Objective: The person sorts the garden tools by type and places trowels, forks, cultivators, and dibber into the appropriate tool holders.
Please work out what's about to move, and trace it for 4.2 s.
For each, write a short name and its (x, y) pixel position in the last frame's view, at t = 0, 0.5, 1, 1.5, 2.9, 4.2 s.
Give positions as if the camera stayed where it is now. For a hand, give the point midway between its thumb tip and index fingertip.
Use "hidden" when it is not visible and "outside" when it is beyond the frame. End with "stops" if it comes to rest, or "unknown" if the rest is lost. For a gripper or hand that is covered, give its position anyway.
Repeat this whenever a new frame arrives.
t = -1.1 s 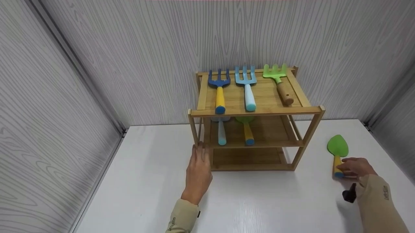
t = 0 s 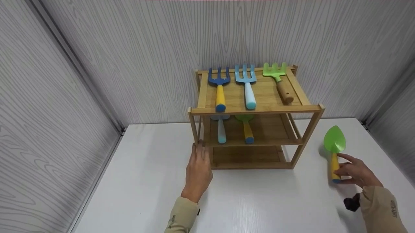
green trowel with yellow handle: (335, 151) (335, 150) (335, 148) (334, 151) (320, 155) (284, 131)
right hand: (334, 160) (334, 160) (332, 160) (332, 164) (320, 167) (282, 133)

